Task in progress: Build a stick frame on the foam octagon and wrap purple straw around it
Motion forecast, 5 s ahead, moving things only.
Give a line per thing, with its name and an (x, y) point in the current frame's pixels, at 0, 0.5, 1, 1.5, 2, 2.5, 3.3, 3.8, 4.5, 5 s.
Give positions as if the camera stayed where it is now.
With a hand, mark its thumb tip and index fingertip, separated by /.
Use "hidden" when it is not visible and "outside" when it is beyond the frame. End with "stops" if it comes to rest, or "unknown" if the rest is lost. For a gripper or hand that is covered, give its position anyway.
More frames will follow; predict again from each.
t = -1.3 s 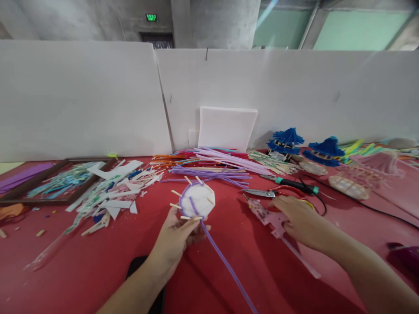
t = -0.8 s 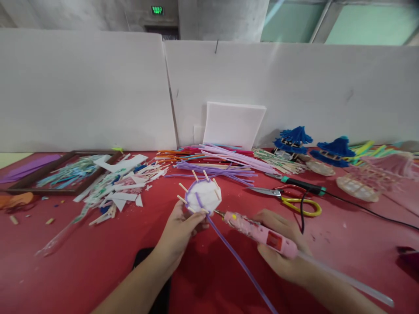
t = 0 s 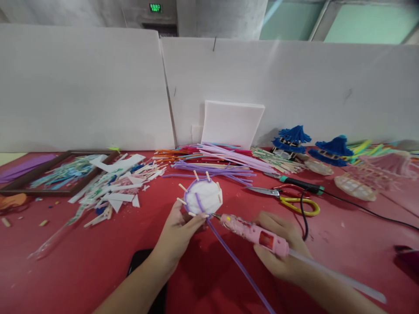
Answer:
white foam octagon with wooden sticks: (204, 198) (203, 198) (203, 199) (202, 198) (202, 199) (202, 199) (211, 203) (222, 213) stops
long purple straw: (237, 261) (236, 261) (236, 263) (235, 259) (235, 259) (236, 259) (228, 236) (238, 233) stops
pink hot glue gun: (257, 235) (257, 232) (260, 230) (261, 225) (263, 223) (266, 214) (267, 208) stops
left hand: (208, 212)/(196, 203) (208, 212)/(195, 203) (208, 212)/(195, 202) (208, 212)/(196, 203) (207, 212)/(195, 203) (208, 212)/(194, 205) (215, 219)/(203, 206) (223, 230)/(216, 211) (225, 234)/(218, 213) (223, 233)/(221, 215)
right hand: (258, 240)/(266, 244) (260, 238)/(268, 243) (263, 234)/(272, 240) (264, 230)/(274, 238) (265, 229)/(277, 238) (276, 219)/(257, 203) (238, 244)/(232, 245) (249, 234)/(244, 237) (244, 236)/(247, 241) (243, 234)/(255, 247)

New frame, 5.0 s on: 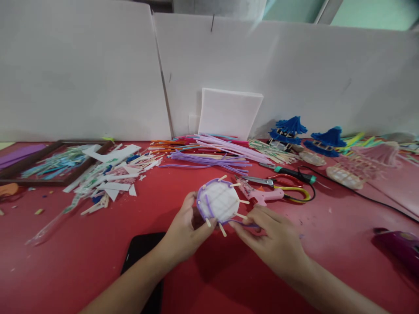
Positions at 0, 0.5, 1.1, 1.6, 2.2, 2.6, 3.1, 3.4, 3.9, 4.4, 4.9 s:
white foam octagon with wooden sticks: (219, 201) (220, 202) (218, 203) (219, 200) (219, 201) (221, 199) (223, 199) (221, 202) (218, 206) (218, 208) (215, 210)
long purple straw: (230, 221) (231, 221) (229, 221) (226, 220) (225, 221) (226, 219) (225, 219) (223, 223) (222, 229) (222, 232) (222, 233)
left hand: (217, 218)/(215, 202) (216, 217)/(218, 205) (212, 218)/(215, 201) (215, 216)/(210, 189) (212, 216)/(204, 185) (214, 213)/(207, 187) (226, 230)/(200, 182) (222, 227)/(203, 186) (227, 231)/(203, 189) (227, 235)/(207, 189) (228, 243)/(204, 190)
right hand: (236, 218)/(247, 230) (235, 219)/(245, 229) (243, 216)/(238, 217) (242, 220)/(232, 220) (240, 221)/(231, 220) (242, 220)/(231, 220) (241, 222)/(231, 222) (237, 227)/(228, 225) (237, 230)/(226, 229) (236, 232)/(227, 232) (234, 234)/(228, 237)

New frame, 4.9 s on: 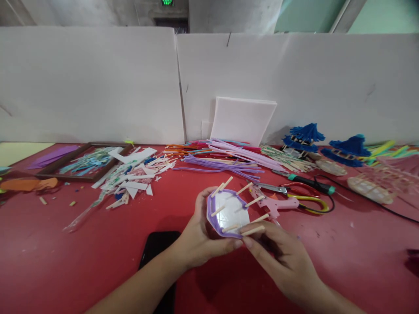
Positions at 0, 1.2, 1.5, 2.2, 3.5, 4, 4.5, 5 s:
white foam octagon with wooden sticks: (228, 213) (228, 218) (228, 217) (236, 213) (231, 218) (232, 217) (229, 215) (217, 203)
long purple straw: (236, 236) (238, 244) (240, 241) (247, 237) (239, 244) (238, 243) (236, 239) (239, 228)
left hand: (241, 246)/(218, 193) (243, 249)/(234, 209) (244, 249)/(222, 196) (243, 251)/(226, 189) unknown
right hand: (248, 238)/(241, 241) (250, 243)/(244, 245) (250, 242)/(242, 238) (262, 236)/(252, 232) (253, 244)/(244, 245) (252, 246)/(242, 243) (252, 243)/(242, 236) (245, 236)/(248, 246)

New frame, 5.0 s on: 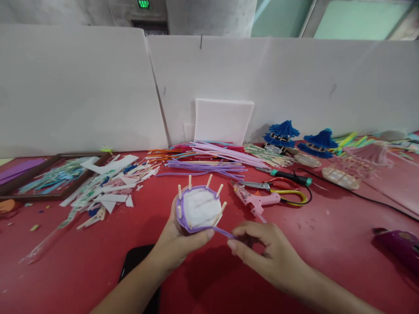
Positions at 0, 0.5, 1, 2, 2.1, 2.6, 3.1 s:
white foam octagon with wooden sticks: (200, 208) (210, 216) (211, 216) (214, 211) (214, 211) (204, 205) hidden
long purple straw: (223, 232) (219, 241) (218, 241) (217, 234) (217, 234) (222, 229) (257, 243)
left hand: (215, 228)/(197, 193) (223, 244)/(197, 192) (226, 243)/(209, 195) (221, 235)/(200, 191) (222, 235)/(200, 191) (216, 224)/(191, 190) unknown
right hand: (228, 240)/(232, 250) (223, 241)/(230, 252) (223, 239)/(235, 251) (222, 237)/(231, 248) (222, 237)/(232, 248) (224, 233)/(230, 243) (242, 228)/(246, 243)

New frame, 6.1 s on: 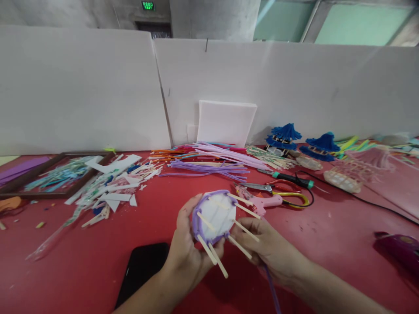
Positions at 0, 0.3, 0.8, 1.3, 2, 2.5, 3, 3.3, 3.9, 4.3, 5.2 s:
long purple straw: (267, 272) (266, 277) (264, 281) (264, 283) (265, 280) (220, 232) (222, 237) (229, 234) (226, 233) (223, 233) (225, 245)
left hand: (218, 233)/(197, 199) (219, 232)/(197, 196) (221, 231)/(201, 193) (226, 239)/(198, 190) (225, 232)/(198, 190) (228, 234)/(201, 192) (228, 239)/(209, 194) (229, 238)/(204, 190) (228, 238)/(205, 194) (228, 238)/(203, 195) (231, 253)/(202, 199)
right hand: (226, 229)/(238, 242) (226, 233)/(238, 243) (227, 232)/(232, 243) (228, 234)/(232, 244) (230, 228)/(236, 243) (234, 236)/(225, 234) (237, 238)/(228, 242) (236, 235)/(232, 234) (229, 233)/(228, 232) (227, 232)/(225, 233) (227, 244)/(228, 246)

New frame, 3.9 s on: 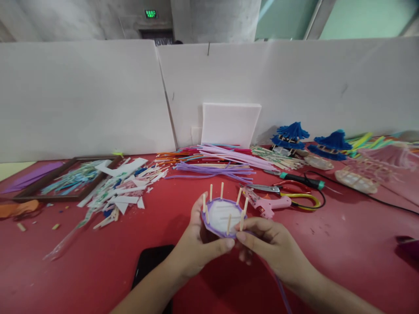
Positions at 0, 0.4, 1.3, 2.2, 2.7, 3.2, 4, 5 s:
white foam octagon with wooden sticks: (223, 216) (224, 214) (220, 221) (222, 215) (222, 212) (224, 209) (210, 197) (218, 208)
long purple straw: (233, 235) (230, 235) (233, 247) (233, 240) (232, 234) (232, 232) (262, 242) (237, 244)
left hand: (236, 240)/(211, 195) (236, 240)/(209, 196) (239, 255)/(208, 201) (233, 243)/(206, 195) (234, 234)/(208, 194) (234, 232)/(223, 207) (221, 216)/(218, 207) (223, 236)/(222, 229)
right hand: (236, 235)/(235, 234) (234, 235)/(233, 235) (235, 246)/(236, 249) (239, 239)/(234, 238) (237, 238)/(232, 238) (235, 235)/(231, 238) (250, 227)/(241, 231) (231, 259)/(233, 260)

